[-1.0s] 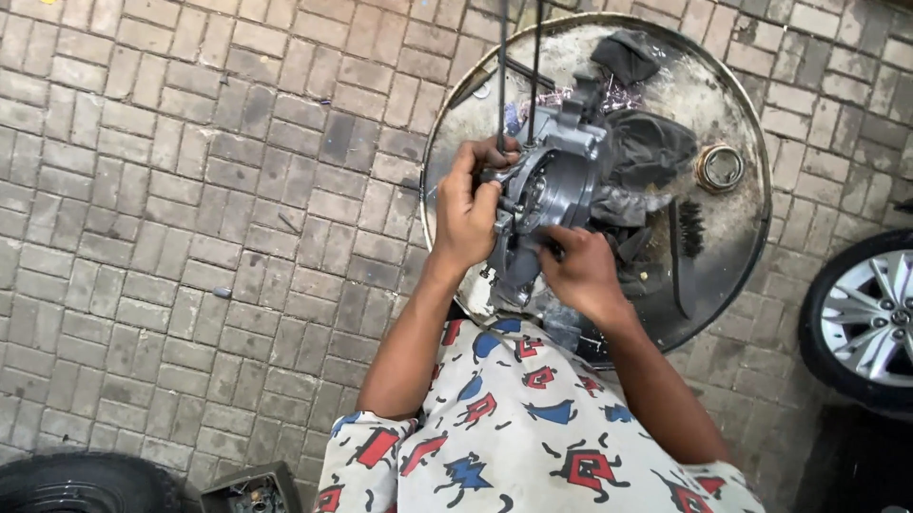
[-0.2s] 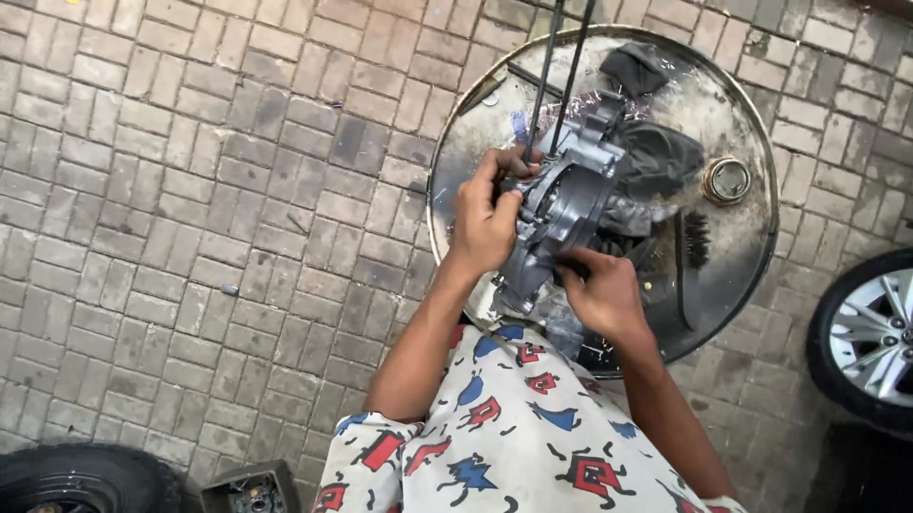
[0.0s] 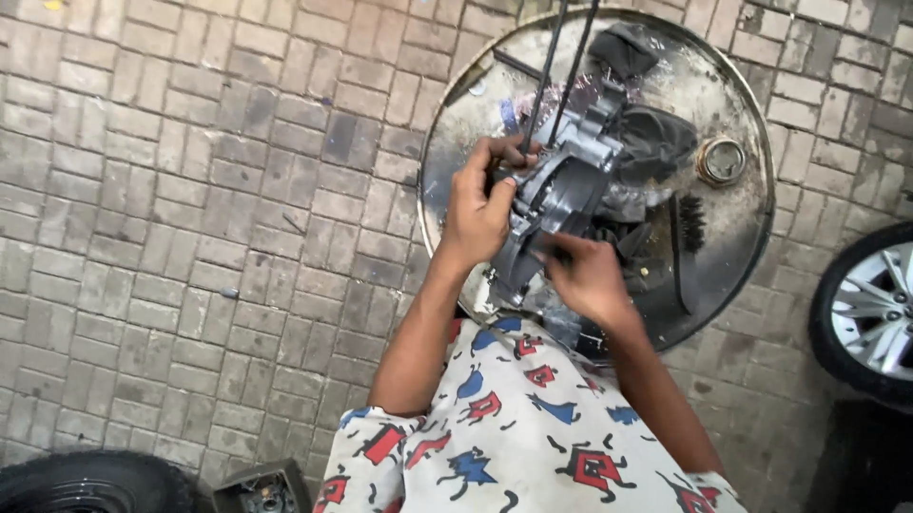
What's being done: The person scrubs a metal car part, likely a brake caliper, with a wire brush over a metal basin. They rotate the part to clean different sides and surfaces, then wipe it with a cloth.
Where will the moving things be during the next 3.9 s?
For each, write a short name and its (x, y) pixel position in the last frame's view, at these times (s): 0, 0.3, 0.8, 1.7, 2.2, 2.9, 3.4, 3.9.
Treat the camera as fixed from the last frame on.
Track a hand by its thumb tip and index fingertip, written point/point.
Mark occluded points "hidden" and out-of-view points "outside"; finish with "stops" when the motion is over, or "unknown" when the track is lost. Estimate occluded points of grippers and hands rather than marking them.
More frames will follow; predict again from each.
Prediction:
grey metal engine casing with long studs: (558, 197) (558, 194) (554, 192) (553, 187) (546, 185) (539, 178) stops
small dark scrubbing piece: (556, 254) (555, 253) (585, 255) (562, 248) (553, 247) (539, 244) (548, 245) (540, 237)
left hand: (509, 178)/(521, 162) (510, 170)/(529, 157) (506, 173)/(523, 160) (499, 170)/(511, 154) (491, 163)/(502, 147) (480, 157)/(492, 145) (473, 161)/(483, 146) (474, 159)/(483, 142)
right hand: (544, 259)/(538, 250) (543, 254)/(536, 246) (589, 265)/(582, 255) (549, 244)/(548, 239) (542, 241)/(541, 245) (531, 250)/(534, 253) (535, 250)/(540, 250) (527, 238)/(540, 241)

